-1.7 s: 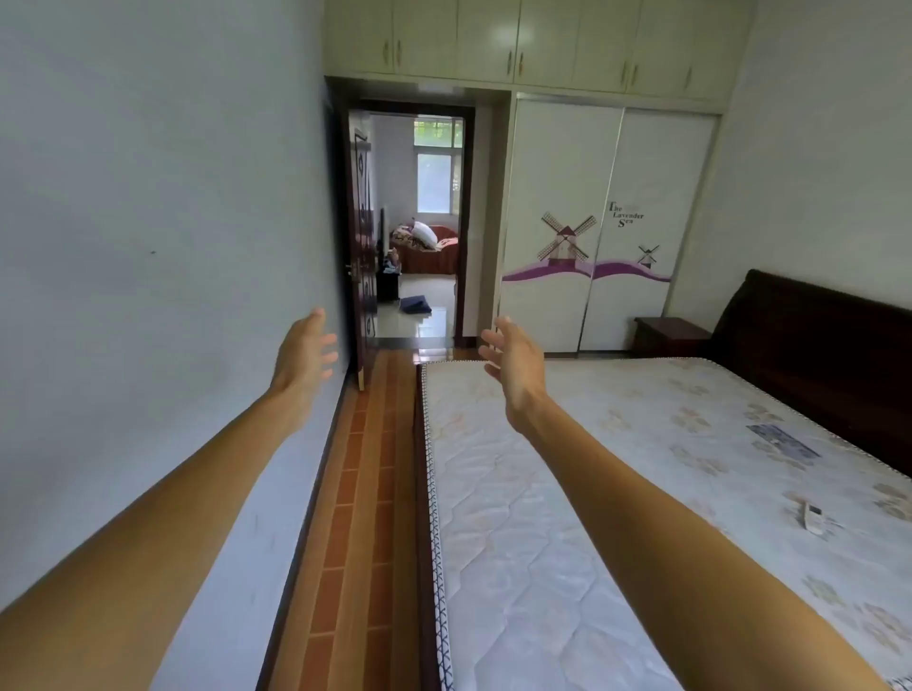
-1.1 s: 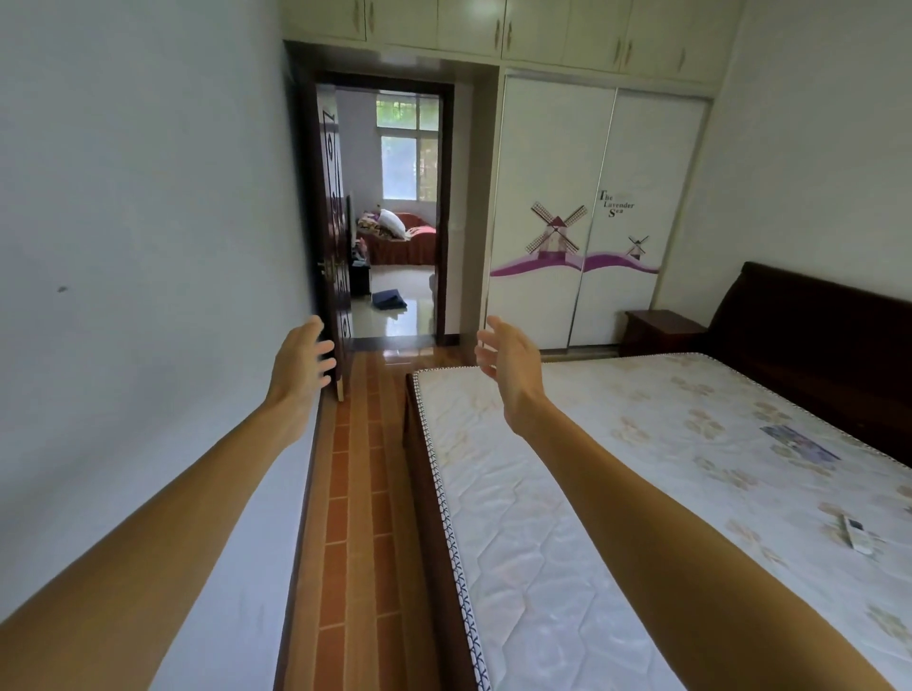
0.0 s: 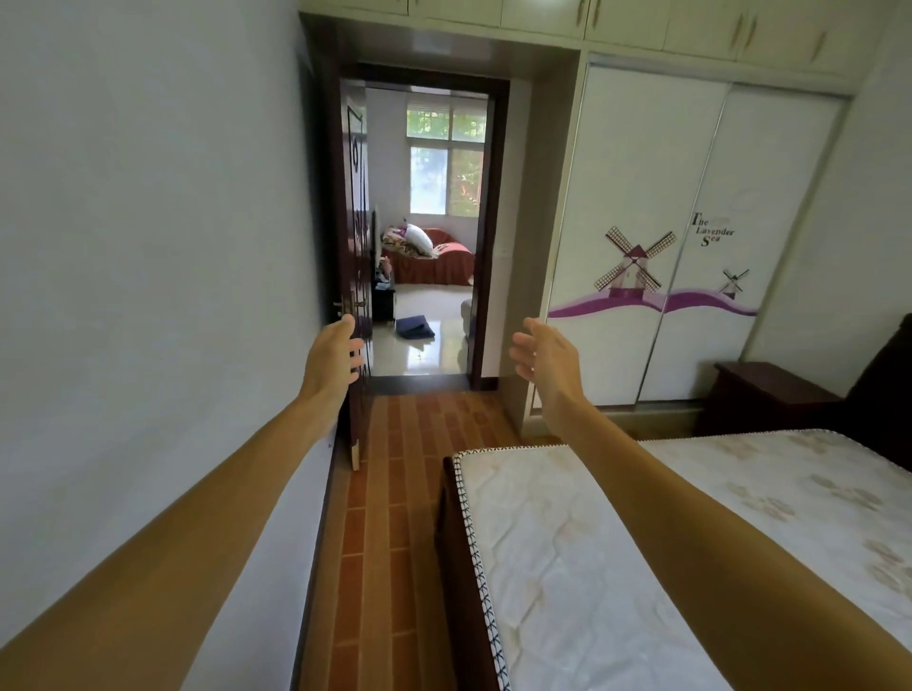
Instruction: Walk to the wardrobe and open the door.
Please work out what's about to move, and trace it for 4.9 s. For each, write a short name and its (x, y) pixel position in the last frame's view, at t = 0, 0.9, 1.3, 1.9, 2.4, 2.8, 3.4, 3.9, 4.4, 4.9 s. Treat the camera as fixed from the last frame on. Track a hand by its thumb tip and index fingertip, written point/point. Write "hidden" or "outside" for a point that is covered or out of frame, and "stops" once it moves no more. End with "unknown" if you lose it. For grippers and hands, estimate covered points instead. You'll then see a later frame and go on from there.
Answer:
left hand: (350, 319)/(353, 322) (389, 246)/(386, 250) (386, 237)/(387, 240) (419, 228)/(420, 233) (473, 225)/(477, 229) (522, 220)/(527, 224) (610, 226)/(616, 231) (668, 232)/(673, 237) (712, 233)/(717, 239) (750, 233)/(754, 237)
right hand: (530, 324)/(520, 323) (470, 250)/(467, 250) (451, 243)/(450, 244) (466, 237)/(465, 237) (512, 233)/(512, 234) (554, 229)/(556, 231) (640, 234)/(641, 236) (696, 242)/(698, 245) (747, 245)/(749, 246) (797, 245)/(798, 246)

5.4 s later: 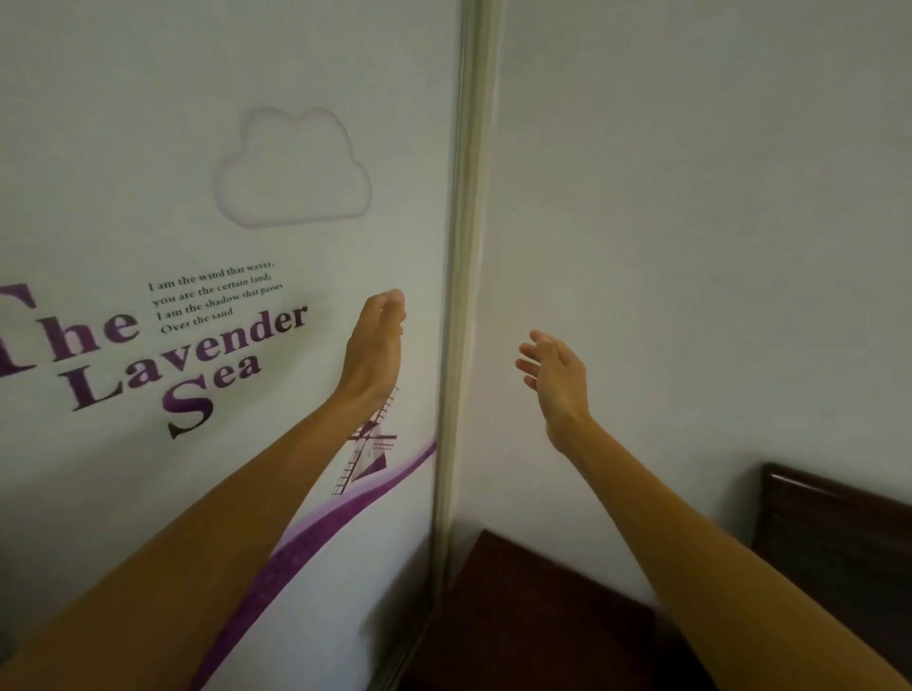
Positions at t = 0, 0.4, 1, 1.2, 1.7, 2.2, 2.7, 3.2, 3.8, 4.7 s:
white sliding wardrobe door with purple lettering: (214, 399) (214, 399) (232, 264) (242, 245) (230, 256) (171, 334) (129, 364) (101, 368) (191, 340) (72, 334)
left hand: (392, 294)/(402, 297) (374, 255)/(351, 226) (388, 216)/(380, 174) (379, 217)/(377, 174) (365, 217)/(369, 171) (281, 226)/(283, 169) (176, 237)/(176, 160) (124, 245)/(108, 158) (381, 228)/(393, 177) (289, 238)/(290, 173)
right hand: (542, 341)/(529, 335) (446, 272)/(440, 262) (401, 237)/(422, 216) (400, 234)/(418, 214) (388, 234)/(404, 218) (323, 248)/(349, 227) (241, 261)/(278, 235) (216, 279)/(249, 238) (333, 270)/(355, 246) (235, 299)/(278, 264)

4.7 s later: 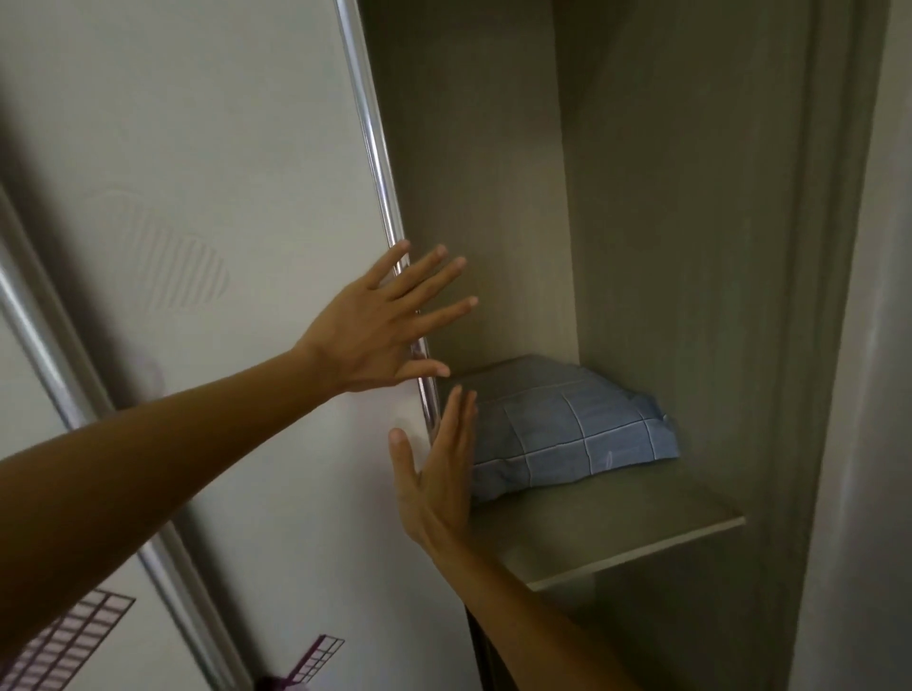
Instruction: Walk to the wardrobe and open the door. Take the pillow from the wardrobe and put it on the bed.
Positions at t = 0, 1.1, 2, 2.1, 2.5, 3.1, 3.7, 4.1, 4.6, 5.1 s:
white sliding wardrobe door with purple lettering: (292, 442) (106, 288) (157, 436) stops
blue checked pillow: (549, 425) (549, 425) (549, 425) (549, 425) (549, 425) (469, 463) (471, 448) (496, 454) (525, 528) outside
left hand: (452, 366)/(473, 289) (206, 435)/(214, 336) (374, 398)/(355, 355) (394, 397)/(373, 362) (414, 391)/(388, 380) (412, 415)/(394, 418) (405, 386)/(402, 415) (420, 366)/(409, 400) (419, 406)/(412, 441) (468, 481)/(459, 515)
right hand: (389, 430)/(456, 386) (116, 509)/(210, 439) (341, 467)/(380, 423) (399, 442)/(430, 405) (490, 378)/(503, 358) (491, 394)/(511, 389) (499, 372)/(516, 391) (539, 357)/(556, 381) (579, 397)/(606, 433) (740, 531)/(791, 593)

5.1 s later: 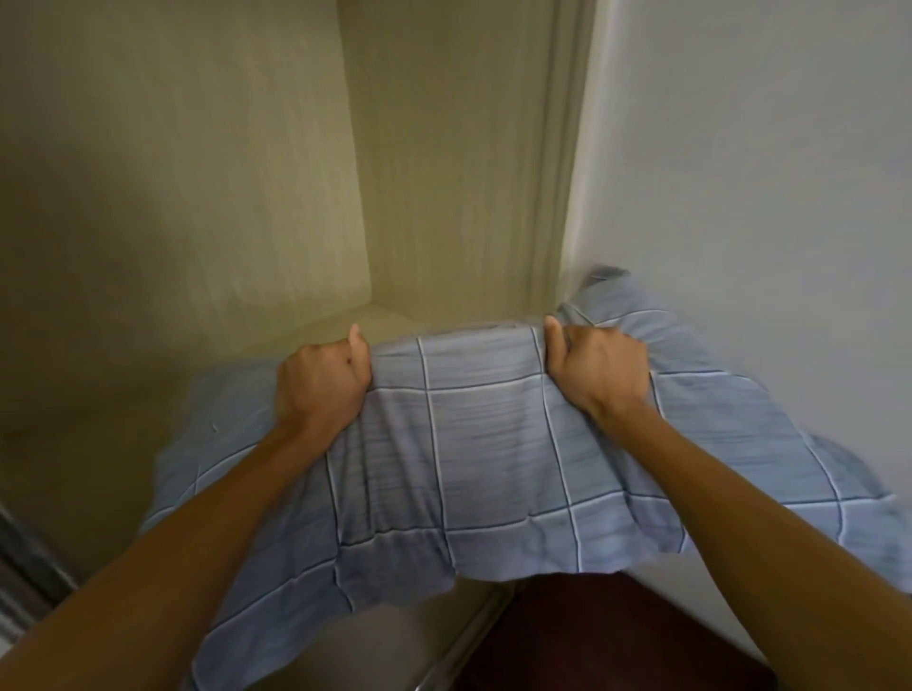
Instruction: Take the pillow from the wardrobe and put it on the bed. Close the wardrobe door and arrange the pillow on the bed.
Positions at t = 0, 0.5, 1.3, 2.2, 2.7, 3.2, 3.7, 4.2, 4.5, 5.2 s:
blue checked pillow: (484, 456) outside outside outside outside outside outside outside outside hidden
left hand: (353, 331)/(339, 373) (581, 399)/(536, 443) outside outside outside outside outside (854, 675)/(808, 606) (577, 509)/(552, 460) (111, 423)/(100, 356)
right hand: (550, 316)/(569, 351) (896, 456)/(908, 523) unknown

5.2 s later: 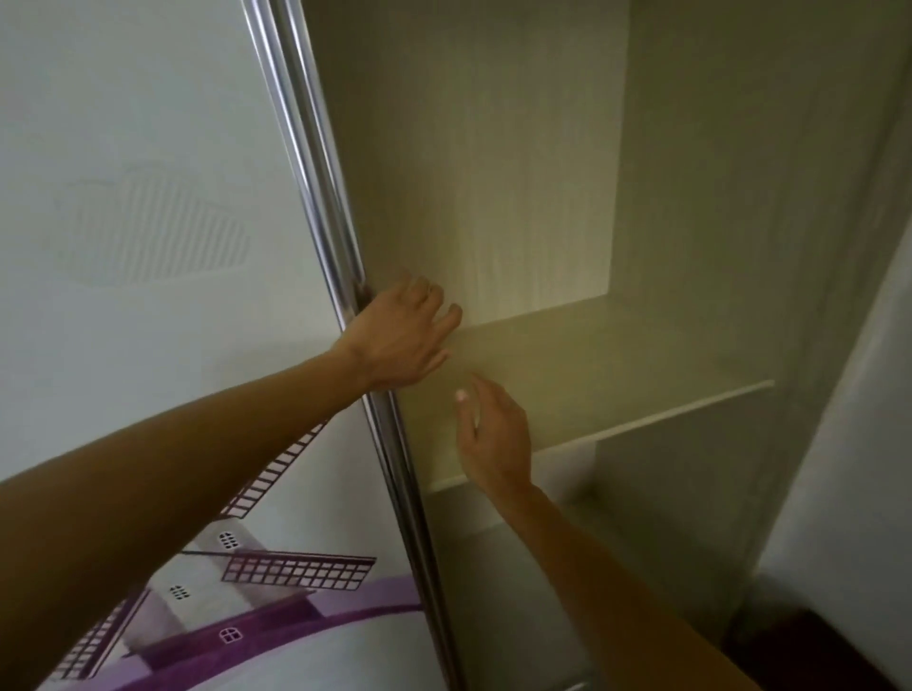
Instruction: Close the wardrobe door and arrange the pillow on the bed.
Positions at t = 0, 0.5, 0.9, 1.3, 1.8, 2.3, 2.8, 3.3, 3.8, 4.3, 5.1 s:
white sliding wardrobe door with purple lettering: (349, 264) (352, 265) (327, 242) (335, 239) (384, 234) (466, 214) (575, 197) (658, 169) (717, 165) (752, 166) (742, 198)
left hand: (453, 347)/(451, 302) (435, 332)/(447, 283) (428, 331)/(431, 282) (470, 326)/(466, 278) (549, 300)/(545, 268) (653, 285)/(667, 247) (767, 254)/(784, 218) (848, 225)/(884, 180) (908, 217)/outside outside outside
right hand: (463, 394)/(467, 380) (388, 367)/(382, 361) (381, 365)/(379, 389) (425, 353)/(412, 380) (500, 339)/(507, 329) (573, 309)/(608, 300) (679, 285)/(713, 282) (761, 266)/(795, 265) (804, 256)/(860, 258) (839, 254)/(908, 254) outside

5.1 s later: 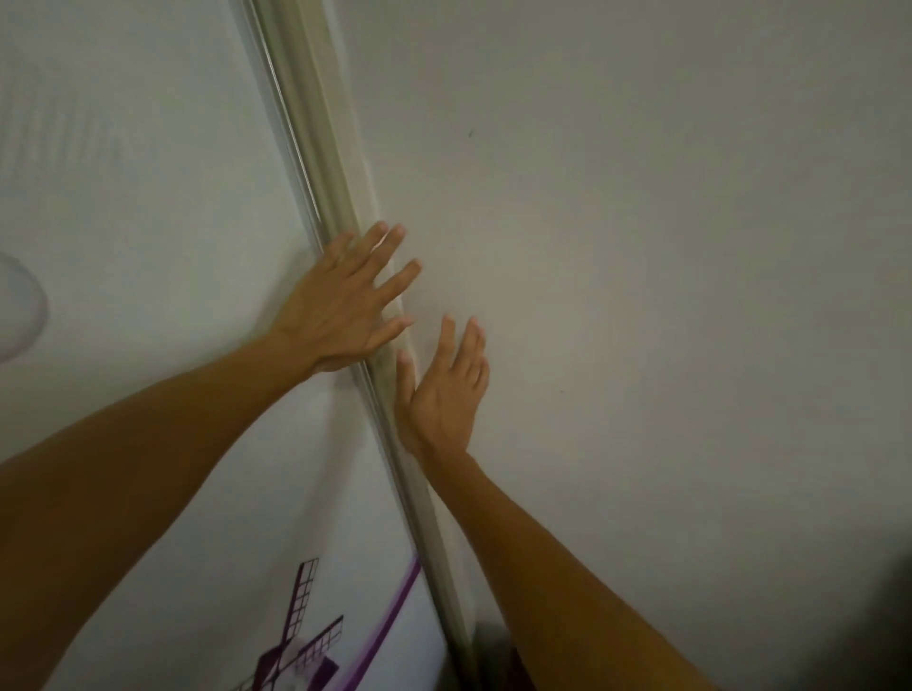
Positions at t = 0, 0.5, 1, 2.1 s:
left hand: (411, 313)/(411, 256) (655, 458)/(618, 364) outside outside
right hand: (407, 351)/(450, 315) (692, 465)/(721, 400) unknown

